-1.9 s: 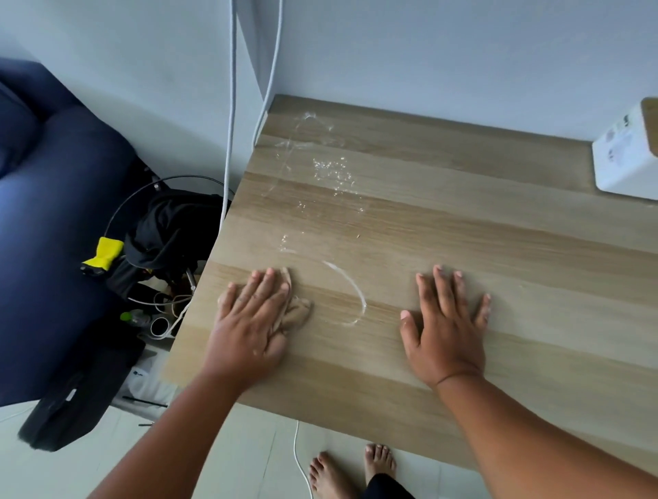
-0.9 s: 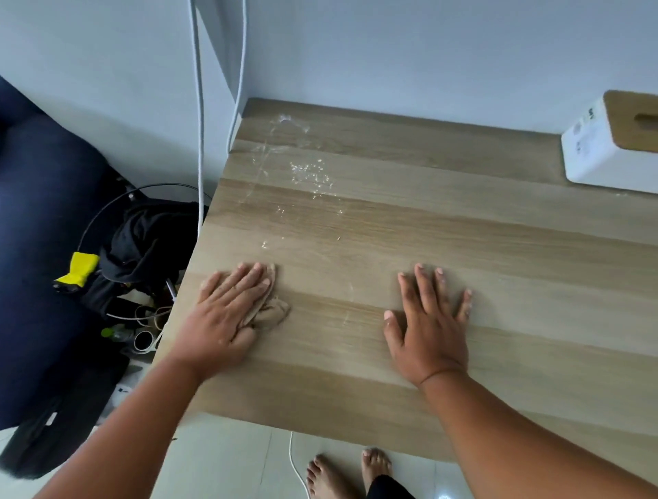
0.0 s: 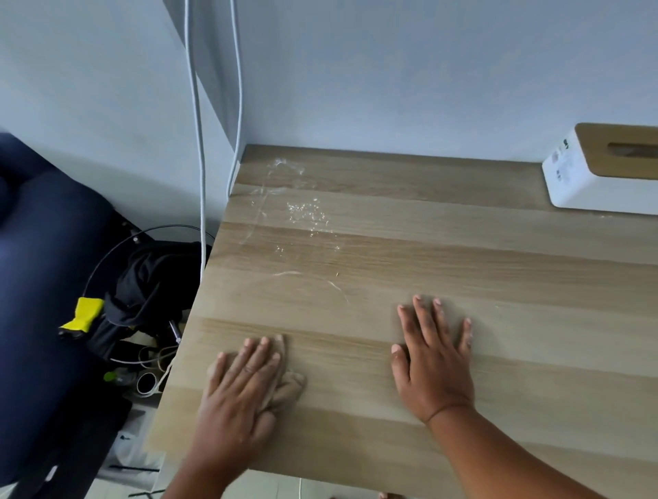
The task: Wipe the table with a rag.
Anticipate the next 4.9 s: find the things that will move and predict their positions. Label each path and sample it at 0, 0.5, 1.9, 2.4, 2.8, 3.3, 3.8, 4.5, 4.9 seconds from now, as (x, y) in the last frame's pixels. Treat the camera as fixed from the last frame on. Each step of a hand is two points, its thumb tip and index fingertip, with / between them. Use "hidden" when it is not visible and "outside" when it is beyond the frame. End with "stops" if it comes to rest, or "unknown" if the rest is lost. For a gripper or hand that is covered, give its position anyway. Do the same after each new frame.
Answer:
beige rag: (267, 381) (324, 298) (258, 342) (328, 328) (252, 365) (331, 323) (251, 291) (332, 271) (263, 250)
left hand: (268, 413)/(278, 354) (337, 315)/(338, 282) (260, 367)/(264, 318) (340, 349)/(346, 307) (253, 394)/(258, 338) (346, 346)/(350, 301) (261, 307)/(248, 268) (337, 293)/(344, 255) (274, 266)/(262, 231)
right hand: (400, 348)/(404, 310) (399, 349)/(405, 308) (398, 348)/(405, 308) (400, 348)/(405, 309) (402, 349)/(406, 311) (399, 353)/(403, 313) (397, 270)/(403, 245) (394, 265)/(403, 237) (394, 265)/(403, 236)

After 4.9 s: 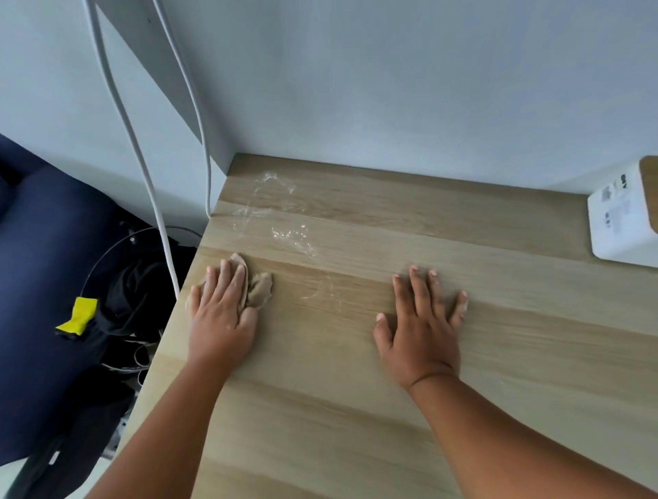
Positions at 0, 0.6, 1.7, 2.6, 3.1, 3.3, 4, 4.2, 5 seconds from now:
beige rag: (236, 288) (318, 337) (280, 326) (300, 335) (243, 244) (286, 243) (241, 225) (283, 208) (254, 194)
left hand: (246, 308)/(238, 264) (321, 362)/(336, 316) (280, 350)/(290, 302) (303, 363)/(316, 317) (256, 253)/(248, 223) (299, 256)/(300, 222) (254, 234)/(242, 204) (303, 215)/(297, 185) (268, 202)/(252, 180)

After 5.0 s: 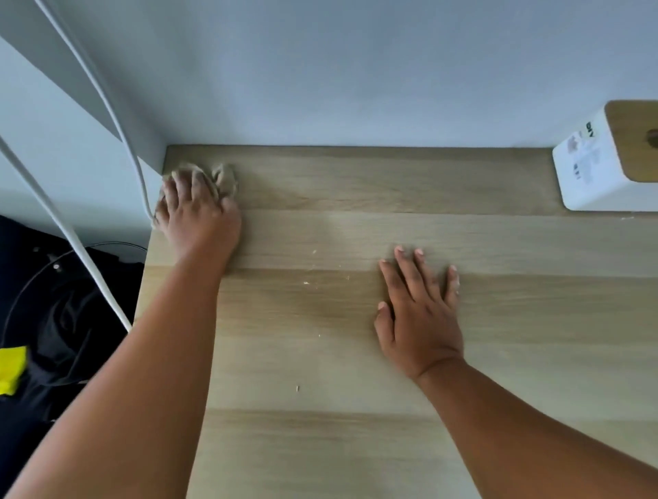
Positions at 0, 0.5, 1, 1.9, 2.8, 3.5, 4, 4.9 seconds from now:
beige rag: (203, 193) (231, 215) (233, 207) (289, 295) (263, 403) (247, 422) (203, 345) (259, 448)
left hand: (221, 200)/(195, 177) (241, 231)/(236, 191) (252, 211)/(244, 183) (295, 314)/(310, 279) (265, 431)/(292, 391) (261, 452)/(266, 402) (226, 365)/(217, 324) (292, 466)/(258, 410)
right hand: (386, 304)/(390, 260) (387, 305)/(390, 262) (387, 305)/(389, 262) (386, 305)/(389, 262) (388, 304)/(389, 262) (388, 302)/(390, 262) (388, 302)/(389, 261) (420, 370)/(417, 332)

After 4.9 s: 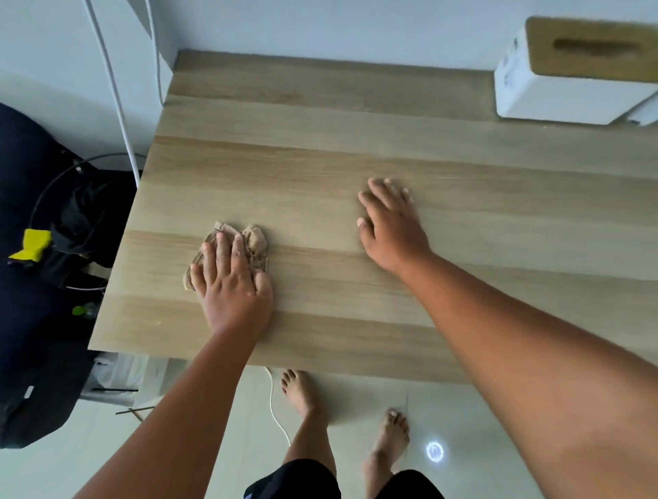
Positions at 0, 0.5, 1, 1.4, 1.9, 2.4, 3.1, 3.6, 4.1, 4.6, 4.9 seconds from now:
beige rag: (231, 259) (368, 283) (535, 320) (532, 314) (524, 265) (477, 149) (596, 180) (619, 212) (645, 325) outside (638, 334)
left hand: (255, 273)/(234, 238) (386, 296)/(359, 256) (566, 311)/(535, 270) (433, 238)/(423, 214) (418, 232)/(399, 196) (414, 233)/(396, 195) (415, 231)/(394, 196) (420, 228)/(398, 193) (449, 257)/(420, 217) (522, 287)/(502, 238) (523, 285)/(503, 236)
right hand: (364, 222)/(366, 198) (493, 355)/(492, 323) (584, 350)/(597, 315) (492, 324)/(508, 285) (489, 283)/(499, 247) (450, 165)/(455, 139) (584, 194)/(573, 168) (585, 217)/(600, 194) (601, 329)/(606, 291) outside (589, 348)/(591, 308)

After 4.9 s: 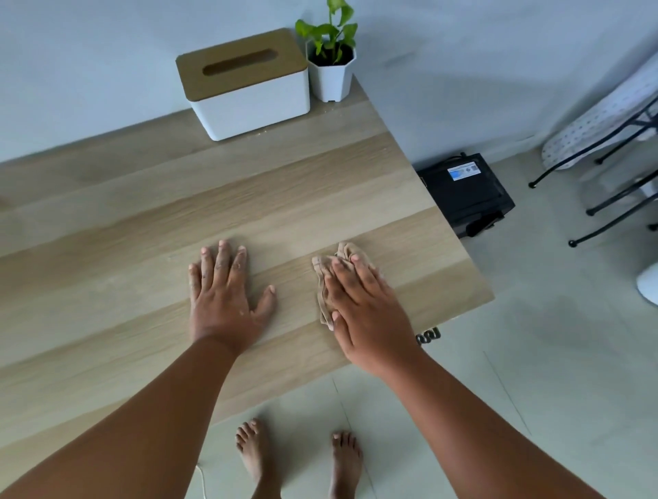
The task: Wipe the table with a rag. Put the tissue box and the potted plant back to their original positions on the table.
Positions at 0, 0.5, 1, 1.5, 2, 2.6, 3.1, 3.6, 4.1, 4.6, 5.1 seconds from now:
beige rag: (347, 288) (426, 260) (426, 253) stops
white tissue box with wooden lid: (245, 81) (245, 81) (245, 81) (245, 81) (245, 81) (246, 75) (237, 74) (163, 95) (68, 124) (64, 131) (66, 126)
left hand: (269, 285)/(238, 248) (268, 285)/(237, 249) (257, 285)/(233, 253) (176, 176)/(158, 168) (176, 76)/(150, 75) (213, 89)/(183, 85) (201, 88)/(177, 74) (121, 119)/(86, 104) (23, 149)/outside (17, 155)/outside (23, 149)/outside
right hand: (340, 315)/(332, 277) (423, 278)/(411, 244) (397, 260)/(399, 230) (290, 168)/(321, 136) (283, 67)/(311, 53) (274, 68)/(303, 49) (268, 71)/(298, 54) (194, 94)/(226, 72) (91, 124)/(130, 99) (85, 133)/(124, 110) (86, 128)/(125, 106)

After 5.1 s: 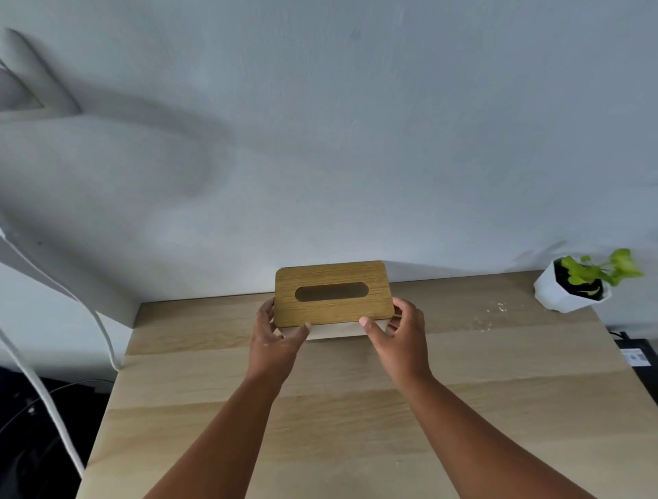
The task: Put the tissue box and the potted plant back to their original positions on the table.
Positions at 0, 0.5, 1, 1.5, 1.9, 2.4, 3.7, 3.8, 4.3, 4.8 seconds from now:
beige rag: outside outside outside outside outside (613, 489) (517, 362) (513, 345) (443, 338) (482, 315)
left hand: (309, 325)/(281, 299) (299, 336)/(262, 316) (354, 393)/(322, 360) (451, 470)/(422, 416) (477, 468)/(431, 413) (461, 451)/(420, 404) (456, 451)/(414, 401) stops
right hand: (364, 319)/(391, 299) (386, 334)/(410, 309) (489, 419)/(499, 391) outside outside outside/(604, 474) (524, 372)/(510, 341) (515, 353)/(510, 323) (450, 358)/(437, 332) (469, 326)/(476, 303)

